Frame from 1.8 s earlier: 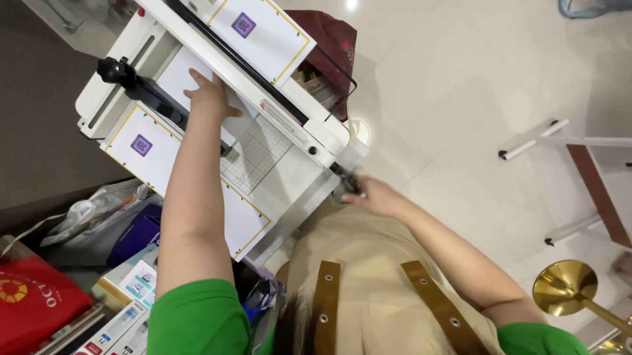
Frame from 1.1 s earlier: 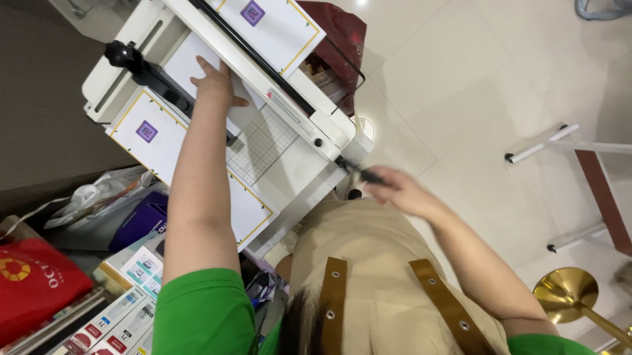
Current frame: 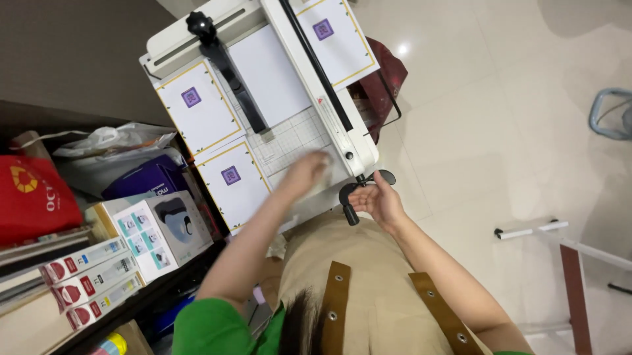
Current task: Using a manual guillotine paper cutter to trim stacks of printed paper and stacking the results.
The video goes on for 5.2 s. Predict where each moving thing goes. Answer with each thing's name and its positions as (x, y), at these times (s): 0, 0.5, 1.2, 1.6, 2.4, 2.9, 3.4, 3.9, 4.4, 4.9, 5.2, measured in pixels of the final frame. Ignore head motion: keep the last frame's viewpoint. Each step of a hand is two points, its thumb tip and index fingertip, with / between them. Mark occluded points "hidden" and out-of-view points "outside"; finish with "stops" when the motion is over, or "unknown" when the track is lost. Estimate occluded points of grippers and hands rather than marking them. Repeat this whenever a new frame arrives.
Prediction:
black clamp crank handle: (361, 183) (364, 189) (375, 187) (374, 183) (368, 188) stops
long black cutter lever: (311, 54) (311, 54) (311, 54) (311, 54) outside outside outside outside (449, 22) (393, 105) (385, 102)
left hand: (323, 168)/(329, 155) (379, 178)/(391, 173) (355, 177)/(367, 185) (359, 176)/(366, 193) outside outside outside outside outside (369, 75)/(379, 62) (356, 89)/(397, 74)
right hand: (378, 171)/(353, 192) (355, 201)/(386, 176) (372, 200)/(361, 188) (374, 195)/(360, 184) outside outside outside outside outside (317, 35)/(315, 9) (402, 70)/(390, 69)

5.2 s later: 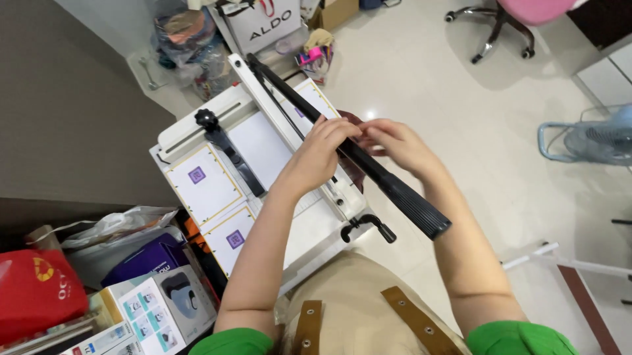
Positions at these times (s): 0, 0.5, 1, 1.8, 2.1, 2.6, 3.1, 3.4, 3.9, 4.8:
long black cutter lever: (357, 156) (352, 155) (344, 143) (313, 129) (312, 141) (310, 169) (304, 165) (307, 149) (322, 146) (340, 168)
left hand: (333, 148)/(360, 133) (458, 219)/(470, 207) (377, 214)/(396, 178) (379, 231)/(405, 215) (383, 219)/(391, 221) (405, 243)/(412, 250) (394, 243)/(400, 246) (379, 237)/(393, 232) (381, 241)/(403, 228) (410, 234)/(410, 232)
right hand: (364, 131)/(355, 131) (383, 214)/(386, 209) (382, 210)/(395, 198) (395, 241)/(411, 238) (413, 267)/(420, 265) (406, 304)/(415, 290) (401, 309)/(412, 299) (402, 280)/(410, 276) (384, 251)/(391, 243) (341, 134)/(350, 124)

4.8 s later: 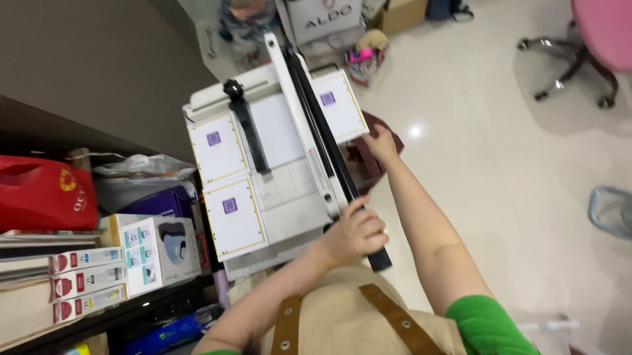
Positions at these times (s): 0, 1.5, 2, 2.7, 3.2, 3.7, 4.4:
long black cutter lever: (334, 158) hidden (299, 59) stops
paper stack with yellow border and purple logo: (338, 106) (360, 111) (339, 138) (290, 213) (290, 216) (286, 207) (286, 207)
right hand: (362, 133)/(375, 126) (384, 142)/(391, 136) (367, 174)/(374, 164) (355, 318)/(346, 304) outside/(335, 344) (338, 233)/(345, 221) (349, 225)/(364, 240)

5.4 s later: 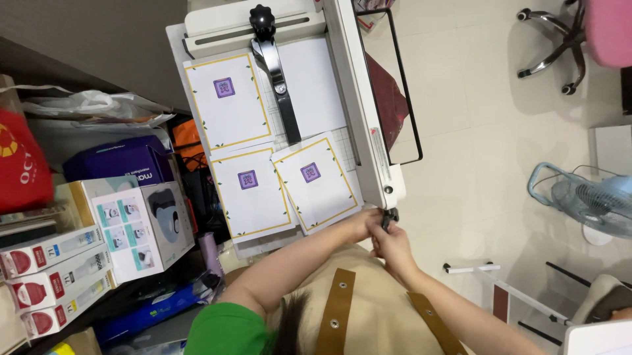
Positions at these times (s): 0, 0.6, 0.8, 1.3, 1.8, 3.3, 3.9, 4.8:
black clamp crank handle: (389, 217) (383, 216) (395, 227) (391, 231) (391, 228) (383, 221) stops
paper stack with yellow border and purple logo: (316, 183) (316, 183) (316, 183) (316, 183) (316, 183) (316, 183) (316, 183) (255, 220)
white paper stack with blank back: (312, 87) (312, 87) (312, 87) (312, 87) (312, 87) (412, 85) (421, 183) (349, 193)
left hand: (390, 224)/(391, 222) (311, 79)/(304, 54) (308, 93)/(298, 47) (311, 91)/(295, 45) (315, 89)/(295, 44) (336, 153)/(331, 131) (315, 233)/(301, 240) (244, 269)/(224, 257)
right hand: (370, 224)/(374, 235) (388, 218)/(390, 224) (386, 241)/(390, 248) (376, 252)/(389, 261) (373, 254)/(387, 259) (439, 98)/(442, 92) (462, 169)/(461, 164) (384, 174)/(378, 170)

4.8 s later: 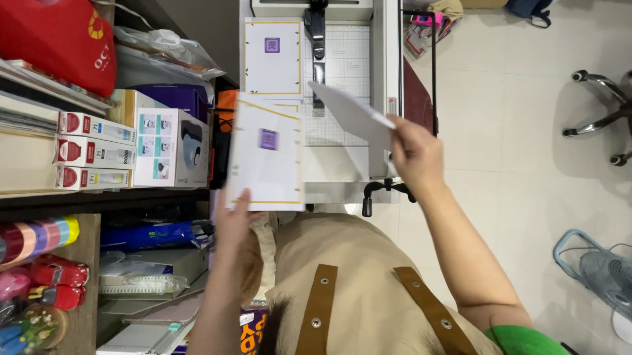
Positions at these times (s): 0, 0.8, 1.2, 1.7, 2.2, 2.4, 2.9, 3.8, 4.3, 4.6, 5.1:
paper stack with yellow border and purple logo: (267, 153) (228, 168) (273, 166) (291, 160) (293, 144) (301, 142) (277, 143) (271, 138) (270, 138) (271, 145) (273, 143)
white paper stack with blank back: (354, 114) (294, 153) (315, 154) hidden hidden hidden hidden hidden hidden hidden hidden
left hand: (245, 191)/(231, 181) (215, 202)/(211, 197) (257, 198)/(257, 192) (275, 184)/(278, 196) (274, 181)/(271, 172) (278, 177)/(276, 164) (226, 154)/(228, 140) (226, 130)/(231, 127) (227, 137)/(227, 124) (253, 153)/(233, 133) (252, 150)/(237, 131)
right hand: (392, 127)/(387, 120) (289, 193)/(281, 189) (324, 178)/(321, 169) (315, 179)/(326, 159) (324, 148)/(346, 124) (324, 137)/(346, 103) (305, 150)/(309, 136) (297, 141)/(300, 128) (297, 139)/(296, 128) (292, 147)/(296, 137) (295, 146)/(306, 116)

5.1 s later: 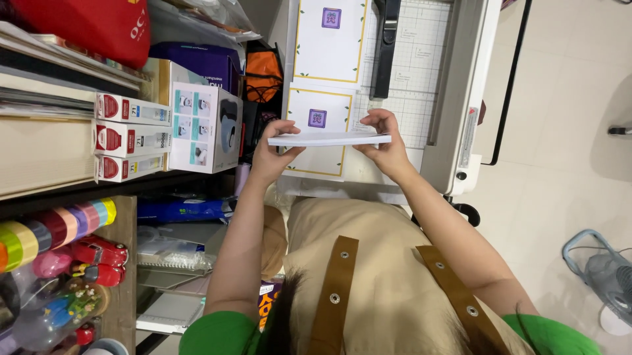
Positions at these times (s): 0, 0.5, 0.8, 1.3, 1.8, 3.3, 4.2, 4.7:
paper stack with yellow border and purple logo: (329, 140) (324, 117) (316, 80) (316, 57) (330, 63) stops
left hand: (307, 148)/(293, 125) (292, 135)/(285, 127) (300, 116)/(292, 106) (309, 89)/(297, 84) (333, 128)/(322, 121) (529, 89)/(517, 83) outside outside
right hand: (354, 146)/(372, 113) (361, 117)/(370, 101) (342, 48)/(328, 19) (336, 12)/outside (435, 94)/(438, 61) (620, 80)/(610, 77) outside outside

